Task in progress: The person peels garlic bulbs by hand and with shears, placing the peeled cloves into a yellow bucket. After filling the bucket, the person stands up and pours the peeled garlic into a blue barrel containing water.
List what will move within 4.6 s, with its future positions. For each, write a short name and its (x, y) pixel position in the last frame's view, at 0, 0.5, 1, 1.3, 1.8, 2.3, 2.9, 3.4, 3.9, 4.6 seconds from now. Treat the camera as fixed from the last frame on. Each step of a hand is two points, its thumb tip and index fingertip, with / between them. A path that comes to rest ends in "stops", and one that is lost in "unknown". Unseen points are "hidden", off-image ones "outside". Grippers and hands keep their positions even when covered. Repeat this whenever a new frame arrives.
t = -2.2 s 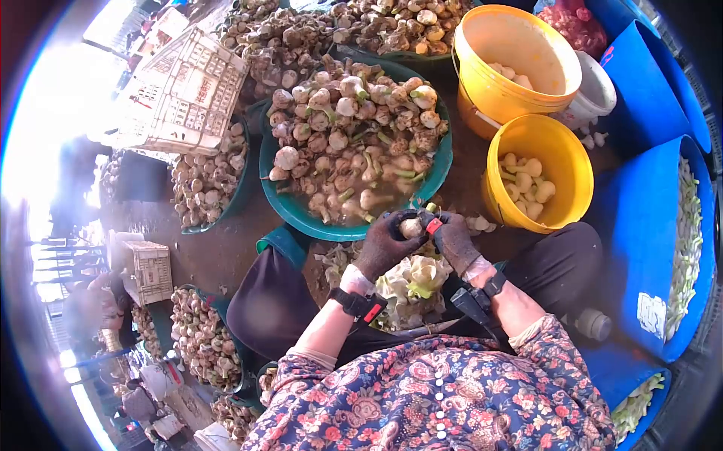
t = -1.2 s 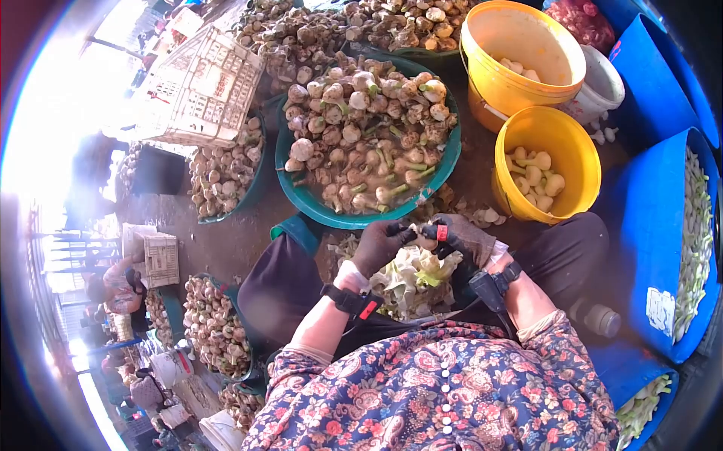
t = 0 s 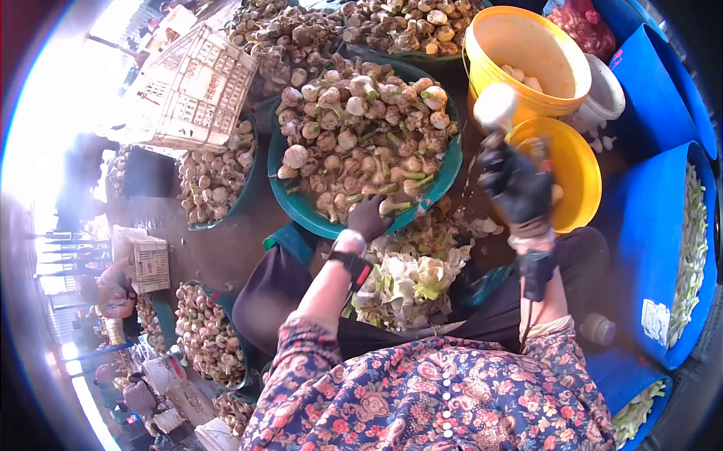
small shears: (540, 152) (426, 211) (449, 212) (431, 222) (424, 246) (457, 201) (429, 209) (437, 216) (437, 222) (437, 216)
garlic bulb: (389, 207) (414, 217) (426, 228) (431, 242) (407, 231) (442, 212) hidden hidden hidden hidden
garlic bulb: hidden hidden hidden hidden hidden hidden (392, 213) (410, 224) (427, 248) (436, 239)
left hand: (393, 218)/(383, 199) (429, 230)/(417, 206) (435, 247)/(425, 215) (419, 247)/(416, 235) (403, 239)/(400, 229) (395, 280)/(388, 257) (393, 205)/(391, 204) (414, 234)/(413, 217) (428, 229)/(427, 222) (429, 251)/(429, 230)
right hand: (537, 139)/(495, 133) (424, 205)/(426, 215) (443, 206)/(423, 224) (427, 224)/(420, 233) (426, 236)/(419, 216) (460, 194)/(447, 209) (426, 207)/(422, 215) (436, 208)/(426, 223) (437, 220)/(420, 235) (439, 212)/(434, 221)

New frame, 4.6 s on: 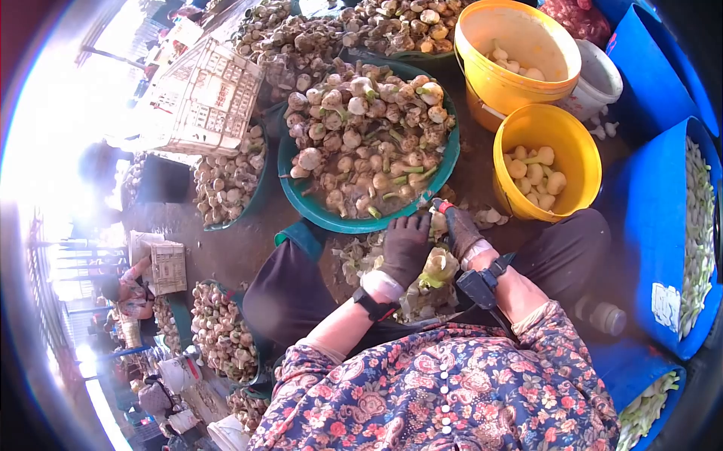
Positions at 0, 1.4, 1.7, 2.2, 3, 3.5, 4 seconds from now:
small shears: (436, 204) (457, 188) (475, 168) (424, 201) (441, 204) (427, 214) (459, 184)
garlic bulb: (435, 225) (438, 200) (448, 172) hidden hidden hidden hidden
garlic bulb: hidden hidden hidden (393, 202) (422, 216) (411, 218) (440, 194)
left hand: (427, 237)/(426, 216) (334, 243)/(341, 240) (371, 233)/(362, 217) (402, 207)/(397, 200) (434, 231)/(419, 202) (403, 220)/(402, 208) (403, 278)/(403, 281)
right hand: (437, 200)/(434, 210) (453, 185)/(445, 198) (473, 161)/(453, 172) (420, 198)/(418, 202) (428, 194)/(414, 209) (420, 216)/(408, 197) (455, 181)/(445, 187)

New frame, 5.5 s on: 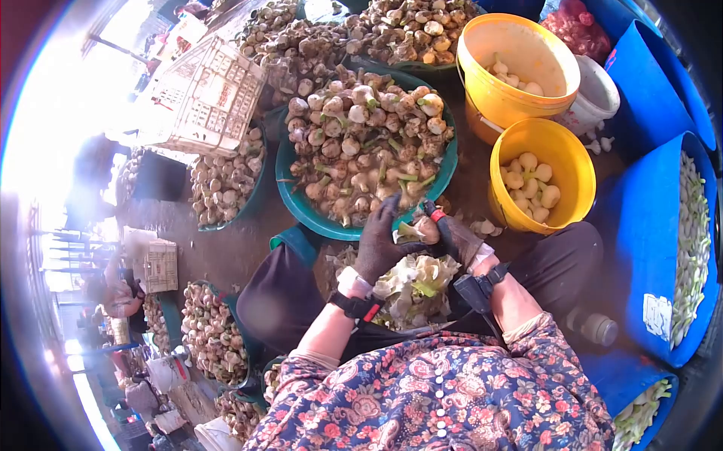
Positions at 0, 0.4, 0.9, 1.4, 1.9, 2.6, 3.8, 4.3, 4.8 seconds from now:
small shears: (429, 210) (417, 231) (443, 204) (428, 209) (447, 203) (418, 213) (413, 238) (442, 209) (443, 211)
garlic bulb: (425, 230) (403, 226) (426, 208) (420, 229) (432, 211) hidden hidden hidden hidden
garlic bulb: hidden hidden hidden hidden hidden (407, 219) (398, 227) (421, 213) (428, 215)
left hand: (421, 235)/(399, 194) (389, 220)/(391, 211) (391, 259)/(398, 263) (403, 220)/(407, 219) (378, 283)/(395, 275) (420, 225)/(413, 210) (395, 239)/(391, 225) (399, 267)/(401, 269) (418, 229)/(421, 230)
right hand: (419, 221)/(417, 229) (411, 225)/(402, 211) (438, 199)/(436, 211) (430, 204)/(426, 218) (439, 193)/(432, 202) (418, 206)/(418, 214) (407, 238)/(401, 216) (441, 204)/(436, 214) (435, 210)/(427, 216)

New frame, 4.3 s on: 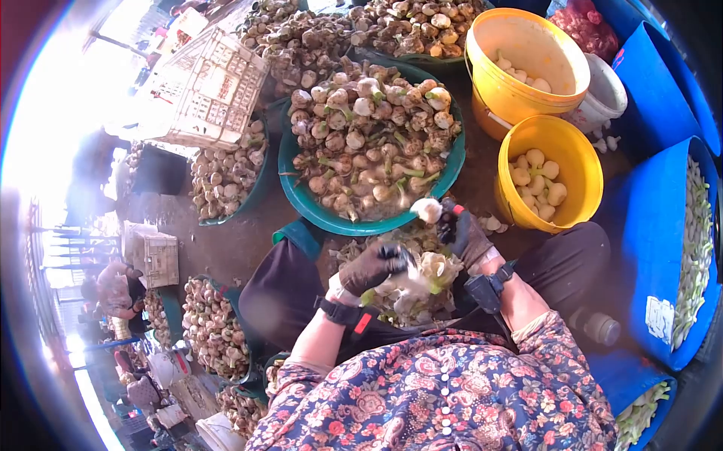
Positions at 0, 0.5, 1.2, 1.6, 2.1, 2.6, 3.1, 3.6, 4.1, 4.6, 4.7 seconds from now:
small shears: (450, 205) (451, 208) (450, 190) (435, 209) (433, 212) (429, 241) (457, 202) (451, 214) (449, 215) (602, 91) (592, 89)
garlic bulb: hidden hidden (414, 196) (419, 219) (430, 228) (420, 227) (445, 213) (440, 224) (436, 222) (544, 21) (549, 9)
left hand: (407, 266)/(408, 267) (427, 226)/(429, 228) (423, 200)/(415, 197) (435, 231)/(425, 209) (418, 238)/(423, 218) (392, 220)/(406, 214) (431, 291)/(434, 276) (424, 235)/(425, 234) (426, 229)/(430, 234) (428, 263)/(411, 253) (428, 261)/(412, 252)
right hand: (448, 200)/(444, 211) (442, 207)/(434, 212) (447, 184)/(443, 194) (432, 207)/(429, 208) (430, 229)/(423, 231) (426, 243)/(417, 214) (446, 206)/(438, 202) (441, 212)/(432, 219) (430, 229)/(432, 226) (581, 85)/(557, 90) (577, 86)/(559, 94)

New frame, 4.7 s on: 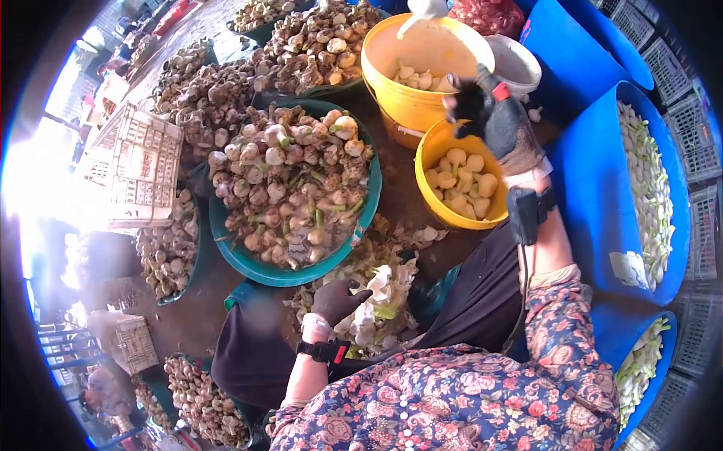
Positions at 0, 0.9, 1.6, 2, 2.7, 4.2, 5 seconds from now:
small shears: (488, 79) (471, 116) (376, 255) (369, 254) (361, 282) (381, 240) (372, 237)
garlic bulb: hidden (326, 227) (348, 276) (372, 275) (349, 262) (359, 255) (398, 211)
left hand: (371, 294)/(354, 288) (339, 229)/(323, 223) (370, 285)/(353, 264) (363, 282)/(351, 263) (334, 268)/(341, 265) (369, 279)/(362, 283) (357, 267)/(358, 261)
right hand: (471, 81)/(452, 97) (466, 109)/(464, 122) (369, 251)/(372, 267) (364, 255)/(366, 271) (363, 275)/(350, 263) (378, 240)/(358, 254) (416, 192)/(401, 200)

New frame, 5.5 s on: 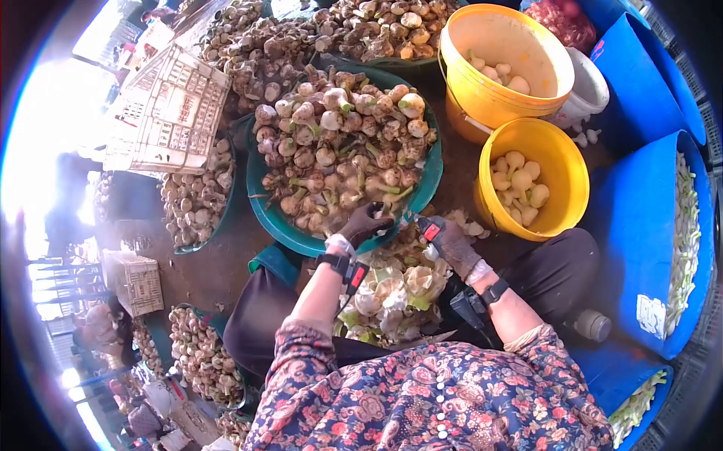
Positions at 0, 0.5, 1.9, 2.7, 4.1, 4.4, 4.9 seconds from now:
small shears: (420, 222) (415, 245) (440, 223) (489, 176) (425, 262) (409, 266) (425, 243)
garlic bulb: (382, 216) (401, 251) (425, 234) (523, 36) hidden hidden hidden
left hand: (394, 221)/(389, 211) (415, 262)/(405, 247) (387, 309)/(395, 303) (405, 202)/(391, 187) (392, 266)/(392, 248) (386, 256)/(389, 250) (399, 265)/(394, 247)
right hand: (420, 222)/(417, 227) (413, 247)/(416, 245) (437, 217)/(422, 229) (489, 168)/(458, 179) (421, 260)/(405, 242) (411, 258)/(404, 247) (421, 238)/(417, 241)

